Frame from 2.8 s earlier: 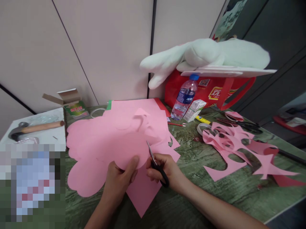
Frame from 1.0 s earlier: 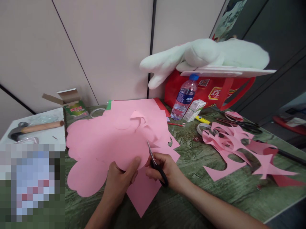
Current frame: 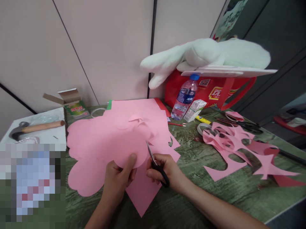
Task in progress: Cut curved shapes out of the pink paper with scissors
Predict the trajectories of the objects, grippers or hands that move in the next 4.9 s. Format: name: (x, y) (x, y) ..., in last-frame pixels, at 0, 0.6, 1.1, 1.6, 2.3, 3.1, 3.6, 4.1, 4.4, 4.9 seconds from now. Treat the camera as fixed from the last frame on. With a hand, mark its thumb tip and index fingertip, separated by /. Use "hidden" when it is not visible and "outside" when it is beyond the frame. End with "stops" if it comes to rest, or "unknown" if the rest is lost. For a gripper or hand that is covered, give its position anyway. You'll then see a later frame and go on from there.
left hand: (136, 153)/(131, 179) (141, 157)/(131, 180) (143, 159)/(132, 181) (141, 159)/(131, 180) (138, 156)/(128, 181) (141, 157)/(132, 182) (142, 159)/(133, 183) (140, 157)/(129, 180) (139, 156)/(128, 182) (138, 155)/(129, 181)
right hand: (142, 175)/(150, 171) (142, 179)/(147, 169) (143, 181)/(151, 168) (143, 177)/(151, 169) (141, 177)/(149, 168) (142, 178)/(148, 170) (143, 179)/(151, 168) (142, 176)/(149, 168) stops

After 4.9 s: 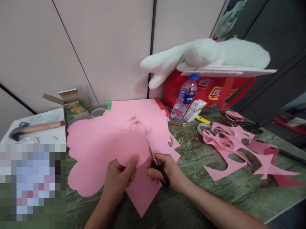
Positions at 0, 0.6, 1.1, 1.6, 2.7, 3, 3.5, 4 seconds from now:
black-handled scissors: (157, 165) (157, 165) (157, 165) (157, 165) (159, 160) (159, 159) (161, 156) (161, 156)
pink paper oval: (132, 149) (133, 151) (134, 151) (134, 150) (76, 141) (97, 143) (104, 141) (104, 141)
left hand: (138, 155)/(129, 181) (141, 159)/(131, 183) (141, 159)/(130, 183) (141, 158)/(130, 181) (94, 144)/(94, 153) (103, 141)/(102, 145) (102, 147)/(103, 145) (109, 151)/(110, 150)
right hand: (142, 176)/(149, 170) (143, 177)/(148, 168) (143, 177)/(151, 168) (143, 174)/(149, 168) (146, 158)/(150, 161) (147, 156)/(151, 161) (151, 151)/(153, 157) (151, 151)/(153, 159)

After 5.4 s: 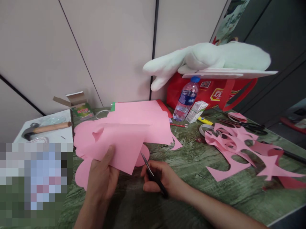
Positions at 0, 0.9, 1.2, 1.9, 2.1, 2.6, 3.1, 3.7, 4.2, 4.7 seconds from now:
black-handled scissors: (153, 176) (155, 173) (157, 170) (157, 172) (157, 173) (157, 171) stops
left hand: (112, 143)/(110, 135) (132, 150)/(127, 146) (134, 152)/(128, 150) (135, 154)/(128, 151) stops
right hand: (140, 192)/(143, 180) (146, 184)/(147, 175) (147, 179)/(149, 174) (146, 184)/(149, 173) (146, 186)/(149, 176) (144, 183)/(149, 175) (149, 180)/(147, 169) (147, 183)/(145, 169) (148, 181)/(147, 171) (145, 180)/(150, 173)

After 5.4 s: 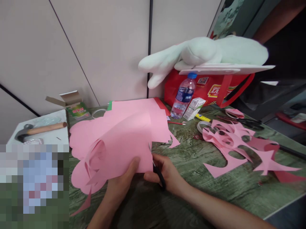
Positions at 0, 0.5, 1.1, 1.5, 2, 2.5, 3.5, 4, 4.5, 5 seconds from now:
right hand: (145, 177)/(144, 168) (145, 176)/(145, 169) (146, 177)/(147, 168) (146, 178)/(147, 167) (143, 177)/(147, 168) (142, 180)/(148, 171) (145, 184)/(145, 167) (144, 182)/(147, 169) stops

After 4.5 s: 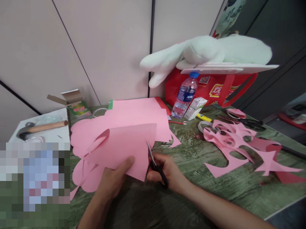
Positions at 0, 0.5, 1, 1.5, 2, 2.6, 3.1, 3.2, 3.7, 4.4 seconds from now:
left hand: (132, 153)/(130, 151) (134, 154)/(130, 150) (138, 156)/(133, 151) (136, 156)/(132, 151) (135, 155)/(131, 151) (135, 155)/(130, 150) (134, 155)/(130, 151) (134, 155)/(130, 151) (133, 154)/(127, 149) (135, 156)/(130, 152)

